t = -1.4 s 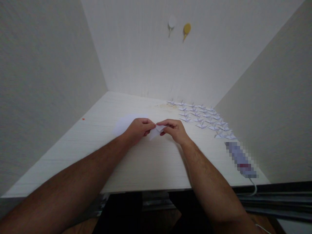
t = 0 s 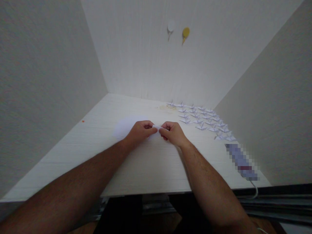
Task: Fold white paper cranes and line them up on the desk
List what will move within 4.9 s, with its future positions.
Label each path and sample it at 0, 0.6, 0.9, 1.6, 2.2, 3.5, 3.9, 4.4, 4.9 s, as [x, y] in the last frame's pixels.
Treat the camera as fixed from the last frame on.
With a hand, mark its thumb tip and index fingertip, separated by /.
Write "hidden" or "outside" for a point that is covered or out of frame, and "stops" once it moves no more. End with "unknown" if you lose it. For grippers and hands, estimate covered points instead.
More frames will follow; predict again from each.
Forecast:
small folded white paper: [157, 129] [155, 128] [155, 128] [155, 129] [157, 131] [157, 132] [157, 134] [160, 136] [161, 135]
right hand: [159, 130]/[161, 132] [158, 130]/[162, 133] [158, 129]/[161, 132] [158, 129]/[161, 133] [161, 128]/[161, 129] [160, 131]/[160, 132] [159, 131]/[159, 132] [184, 132]/[187, 131] [215, 134]/[221, 135]

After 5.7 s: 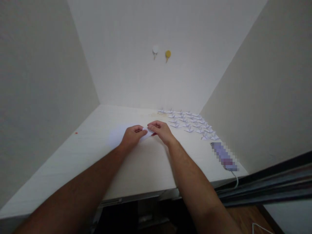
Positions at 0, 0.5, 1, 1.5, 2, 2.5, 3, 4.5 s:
left hand: [149, 131]/[145, 133] [143, 127]/[142, 132] [142, 127]/[141, 129] [143, 127]/[142, 128] [146, 128]/[144, 130] [145, 129]/[145, 129] [142, 131]/[142, 130] [146, 133]/[146, 126]
right hand: [148, 126]/[149, 126] [145, 130]/[147, 133] [144, 132]/[146, 136] [145, 132]/[148, 135] [146, 132]/[149, 135] [147, 132]/[150, 136] [145, 133]/[149, 137] [144, 131]/[145, 131]

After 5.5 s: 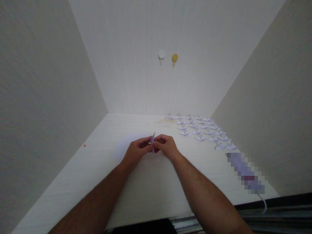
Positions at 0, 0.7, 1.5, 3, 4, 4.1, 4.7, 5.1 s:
left hand: [154, 147]/[154, 138] [155, 146]/[151, 136] [149, 141]/[148, 137] [150, 142]/[151, 138] [149, 140]/[147, 139] [150, 140]/[148, 140] [150, 142]/[149, 142] [150, 141]/[149, 137]

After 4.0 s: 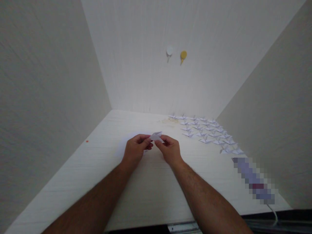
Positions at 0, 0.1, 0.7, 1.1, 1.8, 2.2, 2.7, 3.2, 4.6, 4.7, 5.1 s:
small folded white paper: [156, 136] [157, 137] [153, 138] [152, 142] [153, 146] [151, 146] [151, 147] [152, 148] [155, 150] stops
left hand: [153, 139]/[151, 138] [153, 139]/[151, 139] [154, 141]/[153, 141] [154, 141]/[152, 136] [156, 142]/[152, 140] [152, 139]/[151, 139] [153, 141]/[151, 141] [154, 141]/[152, 142] [154, 143]/[155, 142] stops

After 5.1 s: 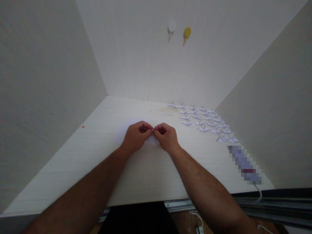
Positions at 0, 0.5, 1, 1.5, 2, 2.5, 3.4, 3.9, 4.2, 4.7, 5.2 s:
small folded white paper: [153, 137] [152, 131] [153, 131] [154, 133] [153, 130] [152, 129] [154, 134] [154, 134] [152, 129] stops
left hand: [153, 131]/[152, 130] [150, 127]/[145, 123] [150, 128]/[143, 124] [152, 132]/[150, 134] [151, 128]/[149, 131] [151, 127]/[147, 131] [153, 130]/[150, 134] [153, 130]/[150, 134] [150, 128]/[147, 132] stops
right hand: [154, 131]/[154, 132] [148, 132]/[150, 134] [149, 132]/[151, 135] [149, 135]/[153, 139] [151, 130]/[156, 136] [152, 130]/[156, 135] [154, 128]/[156, 131] [155, 128]/[157, 131] [151, 132]/[154, 136] stops

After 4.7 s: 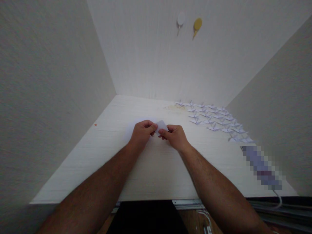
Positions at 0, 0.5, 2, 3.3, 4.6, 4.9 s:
right hand: [159, 131]/[160, 135] [159, 131]/[161, 136] [162, 126]/[165, 135] [164, 125]/[167, 123] [163, 126]/[164, 126] [163, 127]/[161, 125]

